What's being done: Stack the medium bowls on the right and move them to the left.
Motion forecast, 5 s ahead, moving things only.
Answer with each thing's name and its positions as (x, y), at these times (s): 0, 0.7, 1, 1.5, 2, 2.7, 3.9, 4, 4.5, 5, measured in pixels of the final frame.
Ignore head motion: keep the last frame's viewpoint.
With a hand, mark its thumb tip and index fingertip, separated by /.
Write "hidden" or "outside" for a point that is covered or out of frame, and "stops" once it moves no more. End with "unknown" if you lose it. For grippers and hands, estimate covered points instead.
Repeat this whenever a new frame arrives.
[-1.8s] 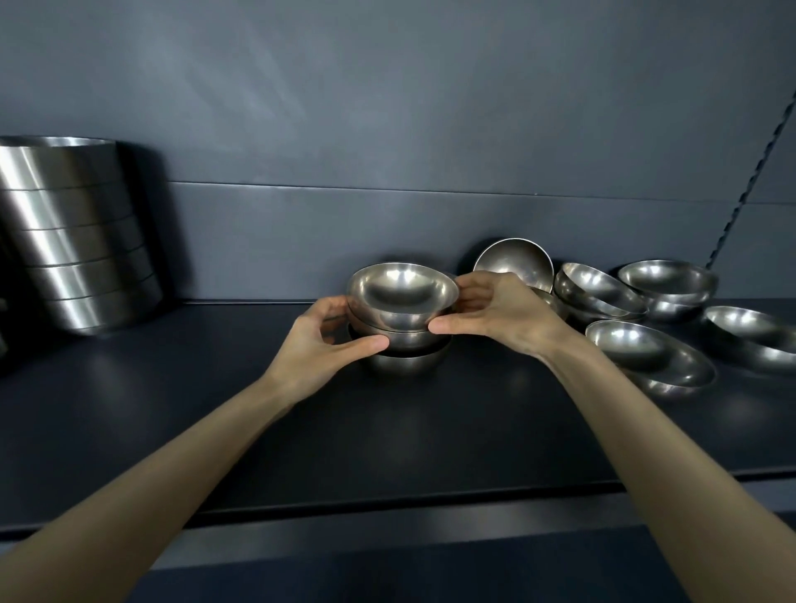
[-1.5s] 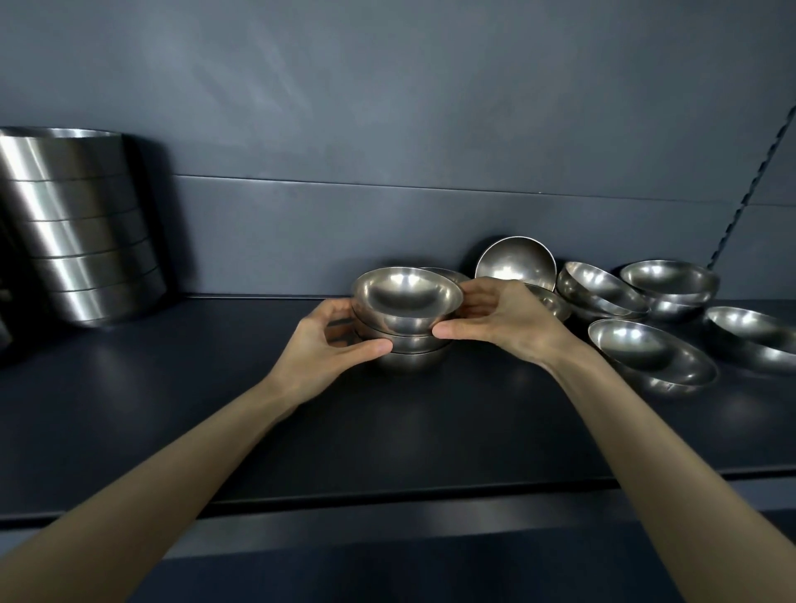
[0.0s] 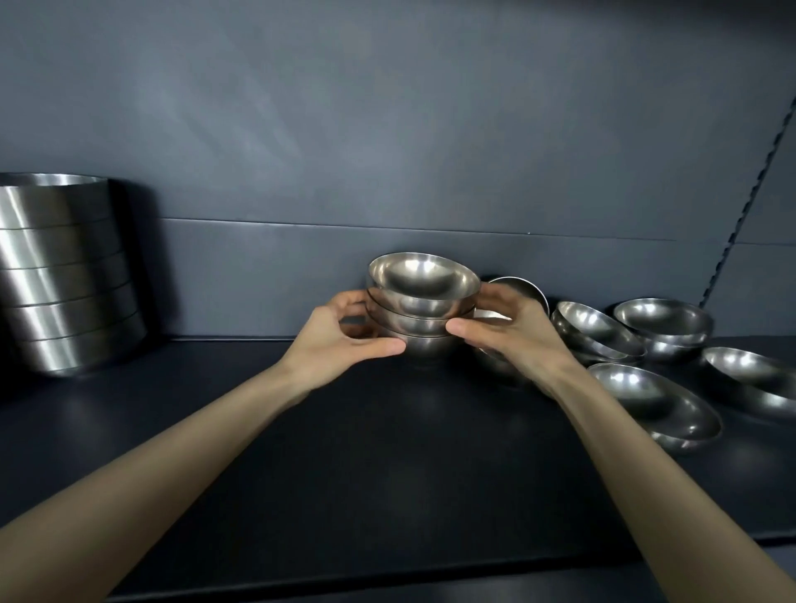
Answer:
stack of medium steel bowls: (422, 302) (430, 302) (421, 306) (383, 312) (381, 314) (387, 301) (529, 309) (527, 311) (492, 320) (451, 329)
medium steel bowl: (413, 329) (413, 329) (413, 329) (369, 356) (369, 359) (373, 349) (546, 357) (545, 358) (502, 371) (450, 390)
medium steel bowl: (520, 290) (520, 290) (520, 290) (520, 290) (520, 290) (520, 290) (520, 290) (520, 290) (484, 389) (445, 401)
left hand: (401, 347)/(382, 299) (409, 336)/(400, 303) (401, 342)/(393, 307) (361, 351)/(357, 315) (360, 359)/(350, 315) (365, 353)/(356, 311) (505, 356)/(486, 315) (503, 359)/(488, 317) (466, 369)/(452, 324) (423, 383)/(410, 332)
right hand: (450, 327)/(458, 293) (454, 326)/(464, 298) (442, 330)/(452, 304) (404, 339)/(418, 309) (403, 343)/(419, 307) (407, 336)/(422, 297) (552, 339)/(561, 304) (549, 344)/(559, 313) (513, 353)/(527, 321) (468, 364)/(489, 324)

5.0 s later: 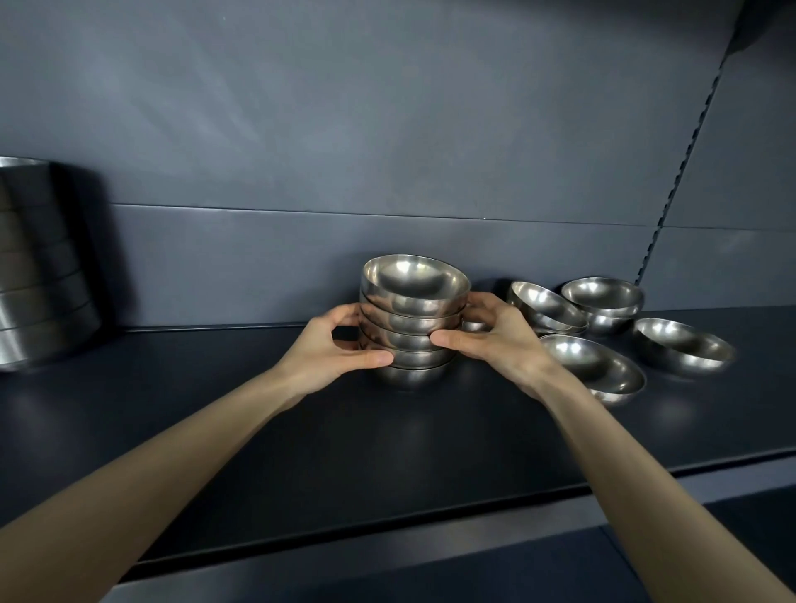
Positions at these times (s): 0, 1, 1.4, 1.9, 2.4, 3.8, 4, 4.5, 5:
stack of medium steel bowls: (413, 307) (414, 305) (474, 255) (564, 227) (567, 255) (567, 261) stops
medium steel bowl: (412, 358) (410, 356) (467, 305) (555, 268) (559, 293) stops
medium steel bowl: (410, 377) (412, 378) (470, 329) (555, 289) (561, 309) stops
left hand: (388, 358)/(375, 312) (390, 374)/(379, 330) (448, 322)/(435, 283) (543, 280)/(523, 249) (543, 303)/(528, 274) (543, 308)/(532, 280) (541, 315)/(529, 281) stops
right hand: (429, 338)/(447, 301) (433, 347)/(445, 307) (496, 294)/(509, 260) (588, 254)/(591, 231) (589, 283)/(588, 261) (593, 284)/(588, 264) (593, 288)/(590, 265) (591, 290)/(590, 261) (591, 290)/(597, 262)

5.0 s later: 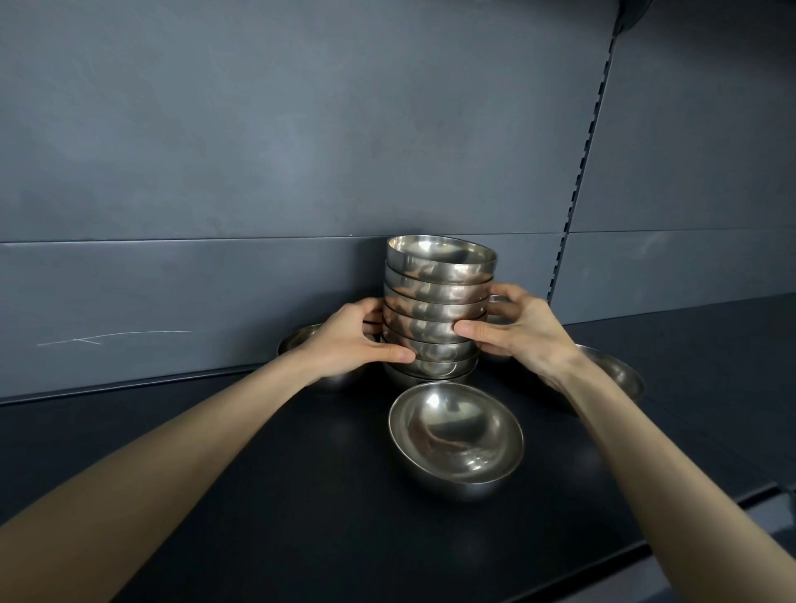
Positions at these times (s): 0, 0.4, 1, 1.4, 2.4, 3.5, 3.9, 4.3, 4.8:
stack of medium steel bowls: (438, 288) (439, 287) (439, 288) (439, 287) (443, 275) (217, 261) outside outside outside
medium steel bowl: (433, 332) (433, 332) (435, 332) (434, 332) (438, 315) (227, 318) outside outside outside
medium steel bowl: (434, 352) (434, 351) (435, 352) (435, 351) (438, 335) (230, 352) outside outside outside
nested pair of medium steel bowls: (432, 372) (432, 372) (432, 372) (431, 373) (433, 362) (212, 409) outside outside outside
left hand: (409, 357)/(403, 315) (409, 357)/(403, 314) (411, 357)/(408, 311) (422, 346)/(405, 303) (425, 334)/(414, 291) (172, 357)/(188, 298) outside outside outside
right hand: (460, 328)/(474, 288) (455, 328)/(471, 287) (464, 348)/(479, 305) (461, 349)/(465, 314) (465, 335)/(467, 302) (235, 363)/(279, 298) outside outside outside

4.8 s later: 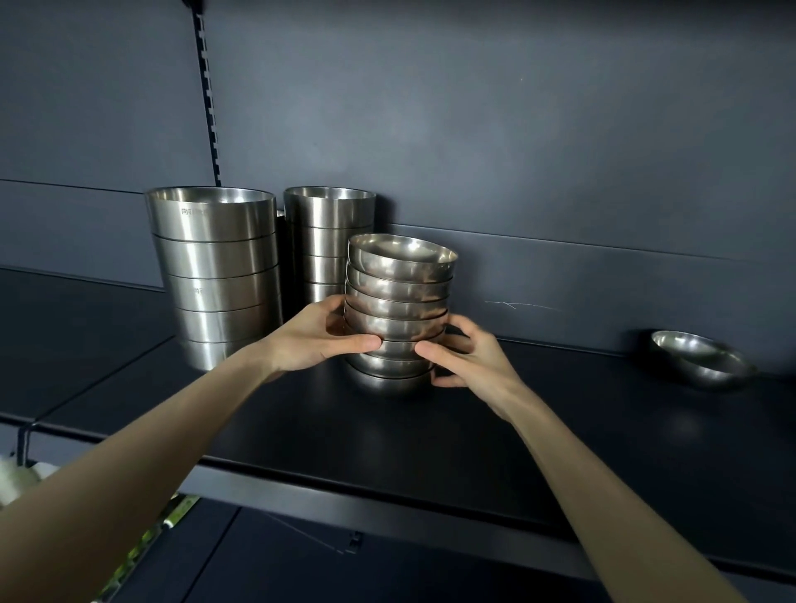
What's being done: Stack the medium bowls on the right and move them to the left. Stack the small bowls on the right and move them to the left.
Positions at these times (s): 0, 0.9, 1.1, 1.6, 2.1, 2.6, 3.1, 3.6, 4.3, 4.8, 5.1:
medium steel bowl: (396, 348) (390, 336) (386, 334) (386, 334) (386, 334) hidden hidden hidden hidden hidden hidden
nested pair of medium steel bowls: (391, 375) (386, 363) (380, 360) (380, 360) (380, 360) hidden hidden hidden hidden hidden hidden
small steel bowl: outside outside outside outside outside outside outside (710, 335) (701, 345) (738, 329) outside
small steel bowl: (700, 358) (700, 358) (700, 358) (700, 358) (700, 358) (700, 358) (700, 358) (700, 358) (705, 377) (741, 363) outside
left hand: (381, 345)/(373, 315) (373, 334)/(363, 321) (363, 351)/(342, 337) (623, 376)/(613, 307) outside outside/(793, 416) outside (707, 362)/(682, 325) (705, 380)/(692, 348) (745, 369)/(728, 344) outside
right hand: (416, 347)/(426, 319) (421, 347)/(439, 312) (463, 370)/(479, 329) (754, 403)/(766, 329) outside outside outside (751, 360)/(767, 336) (751, 369)/(754, 342) (784, 359)/(792, 338) outside

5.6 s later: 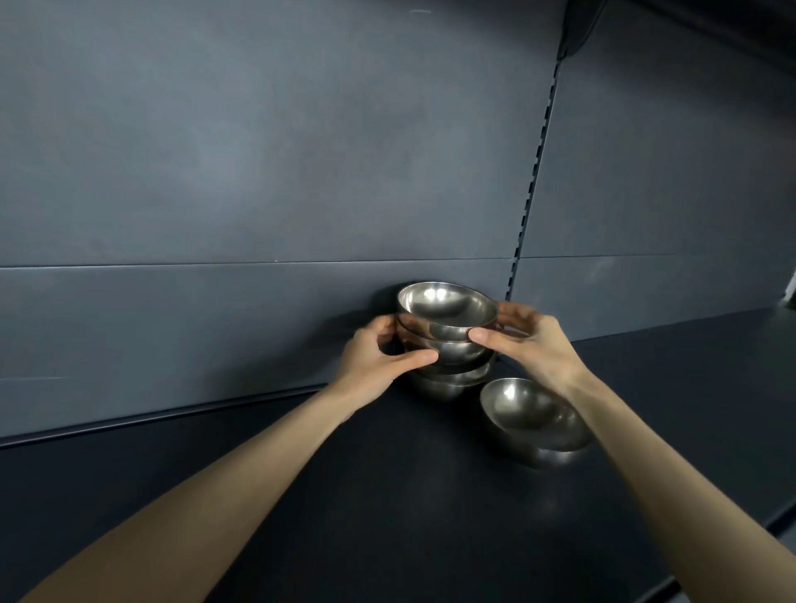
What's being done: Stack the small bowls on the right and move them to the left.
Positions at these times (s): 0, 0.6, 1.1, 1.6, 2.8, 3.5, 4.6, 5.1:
small steel bowl: (446, 310) (453, 322) (451, 323) (454, 322) (451, 313) (554, 319) (361, 371) outside
small steel bowl: (446, 349) (451, 358) (449, 357) (450, 356) (447, 347) (543, 362) (360, 421) outside
nested pair of small steel bowls: (448, 378) (448, 378) (448, 378) (448, 378) (447, 372) (545, 398) (361, 462) outside
small steel bowl: (535, 419) (535, 419) (535, 419) (535, 419) (535, 419) (535, 419) (364, 484) outside
left hand: (434, 354)/(423, 330) (442, 372)/(429, 338) (439, 370)/(432, 343) (440, 368)/(431, 341) (438, 379)/(410, 327) (531, 401)/(488, 335) (346, 469)/(315, 389) outside
right hand: (473, 334)/(479, 309) (476, 339)/(485, 316) (475, 343)/(485, 323) (481, 343)/(485, 323) (473, 347)/(478, 307) (584, 368)/(581, 346) (393, 418)/(404, 383) outside

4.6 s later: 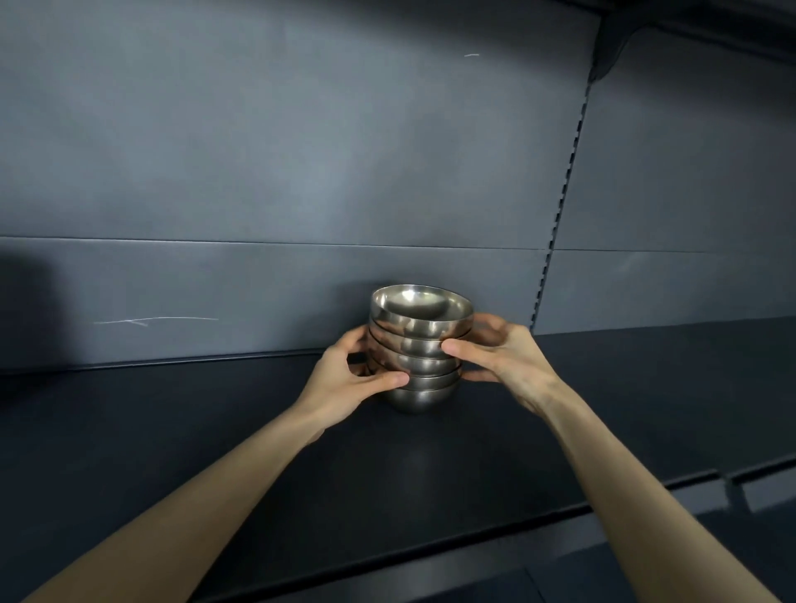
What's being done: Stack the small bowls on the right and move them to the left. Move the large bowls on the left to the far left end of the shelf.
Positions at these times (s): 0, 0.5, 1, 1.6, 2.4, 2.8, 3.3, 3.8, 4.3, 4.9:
small steel bowl: (422, 310) (120, 345) outside (2, 365) outside outside outside (17, 360) stops
small steel bowl: (419, 346) (123, 392) outside (8, 417) (7, 416) outside (0, 415) (29, 406) stops
nested pair of small steel bowls: (419, 372) (125, 431) outside (18, 461) (21, 457) (17, 458) (20, 456) (48, 445) stops
small steel bowl: (418, 399) (177, 451) (87, 478) (85, 477) (69, 483) (57, 485) (50, 489) (63, 481) stops
left hand: (408, 379)/(387, 327) (93, 449)/(105, 382) outside outside outside outside/(0, 419) outside outside outside unknown
right hand: (442, 345)/(450, 325) (152, 392)/(178, 359) (26, 420)/(83, 372) (35, 412)/(79, 384) (49, 411)/(74, 379) (31, 409)/(55, 384) (38, 408)/(66, 384) (51, 412)/(161, 326) outside unknown

